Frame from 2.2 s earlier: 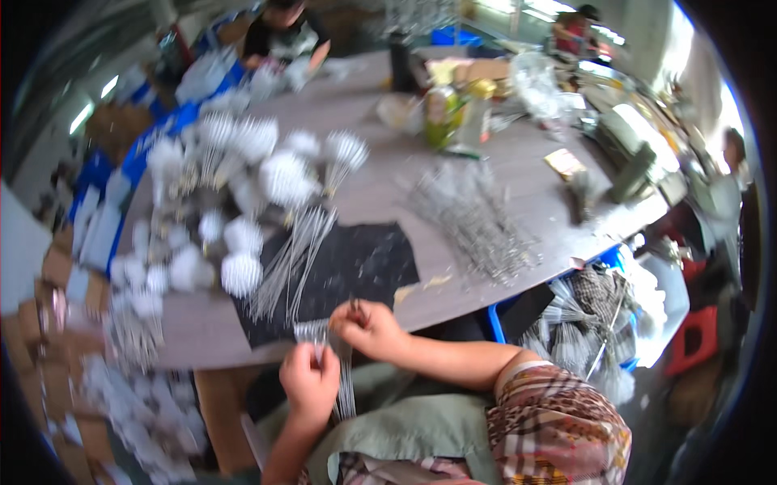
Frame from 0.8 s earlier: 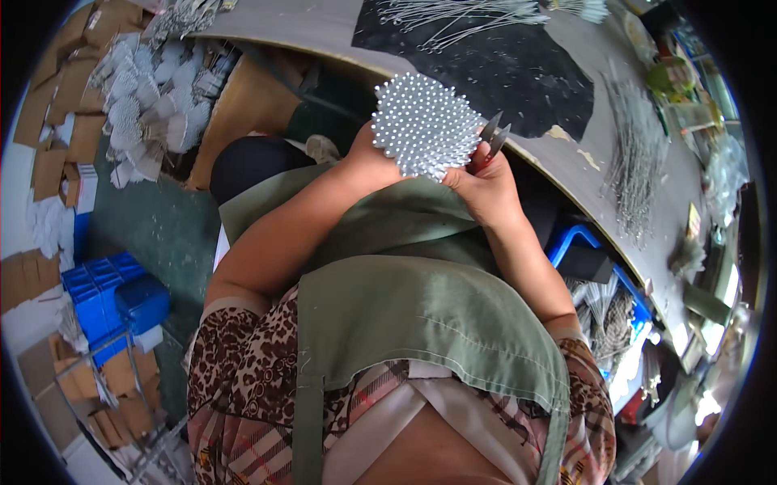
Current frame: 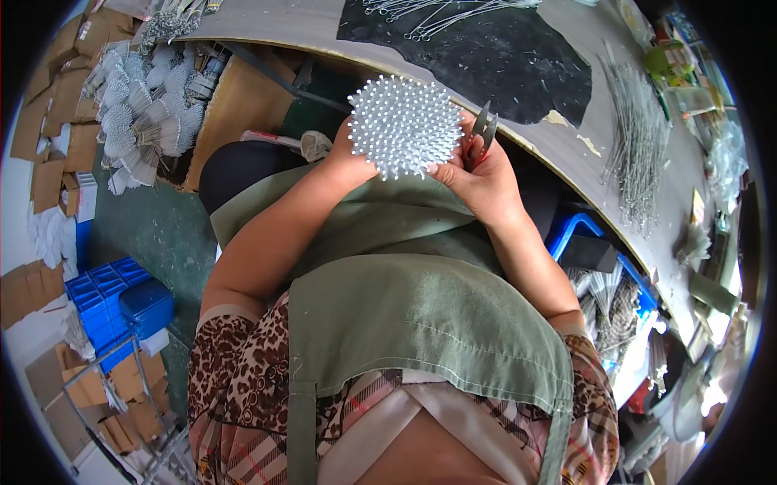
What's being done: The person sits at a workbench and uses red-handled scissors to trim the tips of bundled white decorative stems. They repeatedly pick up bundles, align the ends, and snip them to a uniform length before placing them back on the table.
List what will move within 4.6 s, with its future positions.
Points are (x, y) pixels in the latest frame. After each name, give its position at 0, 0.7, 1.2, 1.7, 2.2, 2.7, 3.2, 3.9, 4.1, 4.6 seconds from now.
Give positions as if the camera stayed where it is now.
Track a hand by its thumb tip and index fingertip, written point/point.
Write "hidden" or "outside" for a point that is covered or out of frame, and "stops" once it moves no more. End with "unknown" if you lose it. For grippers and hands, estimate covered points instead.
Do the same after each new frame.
bundle of white-tipped wire brushes: (406, 129) (401, 119) (409, 116) (414, 115) (411, 128) (415, 138) (415, 141) (414, 139) (414, 137) (408, 136)
red-handled thread snips: (482, 135) (496, 136) (472, 191) (477, 170) (521, 174) (499, 157) (496, 156) (496, 154) stops
left hand: (410, 129)/(420, 110) (406, 127)/(407, 101) (406, 134)/(395, 102) (413, 132)/(396, 95) (411, 117)/(419, 105) (418, 132)/(427, 118) (424, 142)/(429, 130) (418, 139)/(427, 133) (416, 140)/(426, 134) (427, 142)/(435, 131)
right hand: (427, 166)/(443, 106) (447, 157)/(465, 106) (443, 168)/(439, 153) (445, 155)/(444, 143) (451, 180)/(463, 133) (440, 197)/(464, 102) (437, 193)/(457, 103) (437, 191)/(452, 106) stops

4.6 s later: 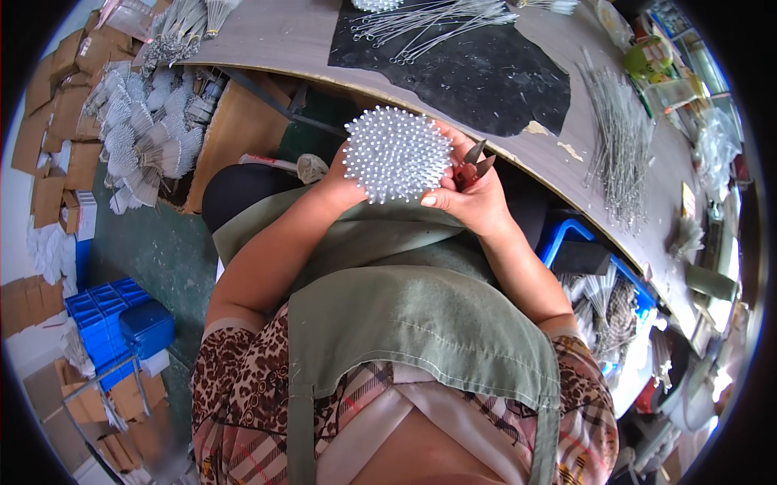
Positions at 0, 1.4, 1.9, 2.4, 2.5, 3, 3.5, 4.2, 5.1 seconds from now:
bundle of white-tipped wire brushes: (396, 155) (387, 162) (384, 165) (383, 166) (383, 164) (384, 166) (385, 146) (396, 171) (398, 175)
red-handled thread snips: (472, 165) (469, 121) (474, 100) (480, 104) (480, 99) (477, 96) (494, 61) (488, 91) (496, 96)
left hand: (415, 160)/(422, 150) (410, 190)/(415, 149) (399, 183)/(408, 167) (399, 182)/(408, 171) (399, 183)/(406, 170) (402, 186)/(406, 173) (397, 159)/(408, 146) (410, 184)/(417, 175) (410, 190)/(419, 172)
right hand: (419, 203)/(429, 126) (429, 141)/(417, 111) (441, 118)/(448, 120) (445, 118)/(444, 111) (446, 114)/(447, 111) (449, 108)/(454, 117) (459, 73)/(462, 89) (456, 111)/(454, 112) (472, 108)/(464, 119)

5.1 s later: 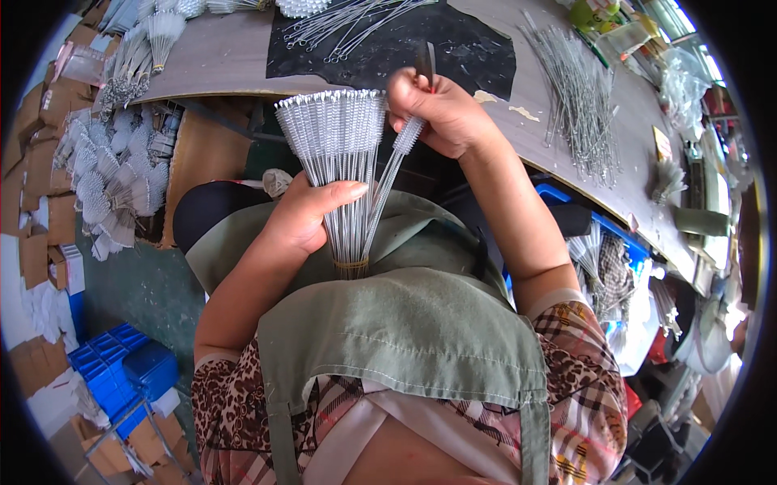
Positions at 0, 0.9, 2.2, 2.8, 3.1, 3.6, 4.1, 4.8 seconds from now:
bundle of white-tipped wire brushes: (342, 170) (349, 169) (364, 132) (363, 126) (363, 134) (356, 138) (350, 149) (348, 156)
red-handled thread snips: (426, 70) (436, 67) (426, 63) (423, 58) (413, 62) (409, 61) (390, 63) (417, 63)
left hand: (358, 183)/(366, 164) (360, 184)/(370, 163) (361, 164)/(376, 136) (367, 166)/(379, 132) (365, 173)/(379, 138) (357, 172)/(369, 139) (337, 183)/(352, 143) (356, 176)/(366, 163)
right hand: (402, 87)/(399, 101) (405, 85)/(407, 105) (390, 80)/(400, 80) (401, 65)/(406, 85) (385, 70)/(409, 92) (381, 104)/(415, 91) (365, 102)/(367, 89) (381, 100)/(388, 91)

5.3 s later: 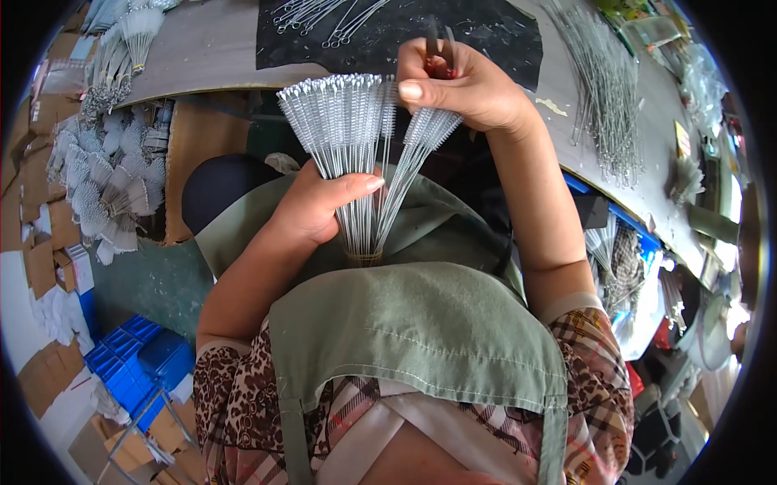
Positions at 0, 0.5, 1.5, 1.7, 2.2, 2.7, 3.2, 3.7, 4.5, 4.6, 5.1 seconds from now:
bundle of white-tipped wire brushes: (359, 158) (391, 140) (372, 173) stops
red-handled thread snips: (439, 56) (424, 52) (398, 47) (405, 57) (399, 44) (412, 55) (401, 58) (410, 62) (405, 58) (406, 65) (386, 47)
left hand: (374, 177)/(381, 159) (402, 165)/(406, 146) (372, 188)/(380, 172) (377, 185)/(381, 166) (382, 185)/(384, 171) (382, 189)/(384, 171) (383, 189)/(387, 173) (381, 188)/(385, 176) (381, 191)/(385, 170) stops
right hand: (404, 94)/(417, 88) outside (392, 99)/(384, 80) (392, 107)/(390, 94) (392, 103)/(400, 92) (397, 112)/(399, 95) (395, 112)/(393, 100) (396, 106)/(405, 92) (392, 108)/(401, 95) (395, 103)/(401, 93) (364, 92)/(385, 88)

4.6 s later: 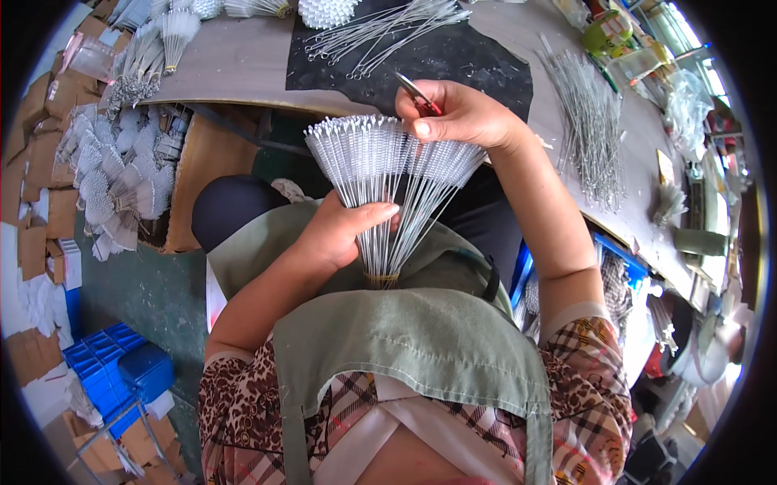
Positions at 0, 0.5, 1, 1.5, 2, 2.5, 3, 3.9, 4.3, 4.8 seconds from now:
red-handled thread snips: (420, 98) (404, 83) (413, 83) (415, 90) (424, 86) (416, 90) (417, 83) (422, 92) (421, 93) (436, 98)
left hand: (392, 208)/(396, 192) (391, 207)/(395, 189) (385, 201)/(395, 183) (384, 199)/(390, 190) (392, 199)/(393, 191) (384, 202)/(388, 182) (374, 204)/(390, 188) (378, 194)/(387, 180) stops
right hand: (410, 128)/(413, 123) (384, 119)/(399, 118) (398, 123)/(395, 111) (397, 124)/(398, 114) (407, 132)/(406, 120) (401, 133)/(400, 122) (404, 133)/(406, 121) (410, 137)/(413, 130) (414, 135)/(400, 120) (426, 142)/(428, 128)

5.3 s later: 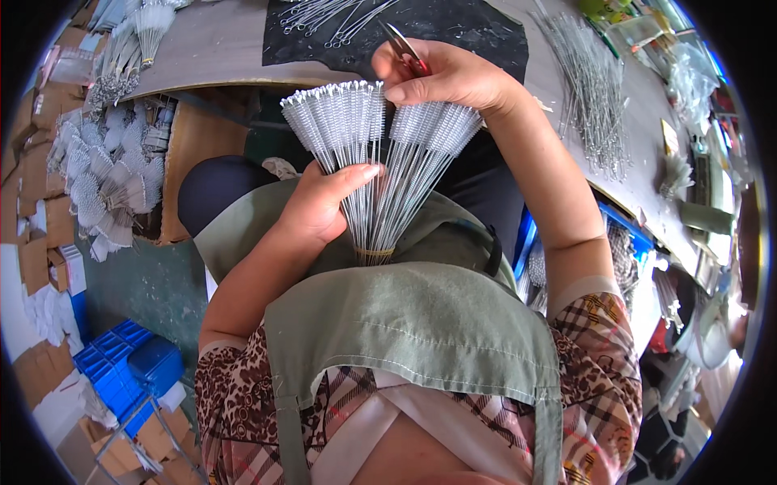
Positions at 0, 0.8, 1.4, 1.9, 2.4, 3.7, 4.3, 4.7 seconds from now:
bundle of white-tipped wire brushes: (375, 164) (392, 149) (389, 151) (389, 149) (385, 171) (374, 170) stops
red-handled thread snips: (408, 53) hidden hidden hidden (373, 40) (396, 55) stops
left hand: (368, 169)/(381, 157) (395, 167)/(402, 142) (377, 174)/(391, 144) (376, 177)/(389, 140) (392, 183)/(400, 164) (367, 173)/(377, 165) (369, 172)/(378, 156) (368, 172)/(379, 157)
right hand: (391, 99)/(399, 93) (732, 208)/(691, 208) unknown

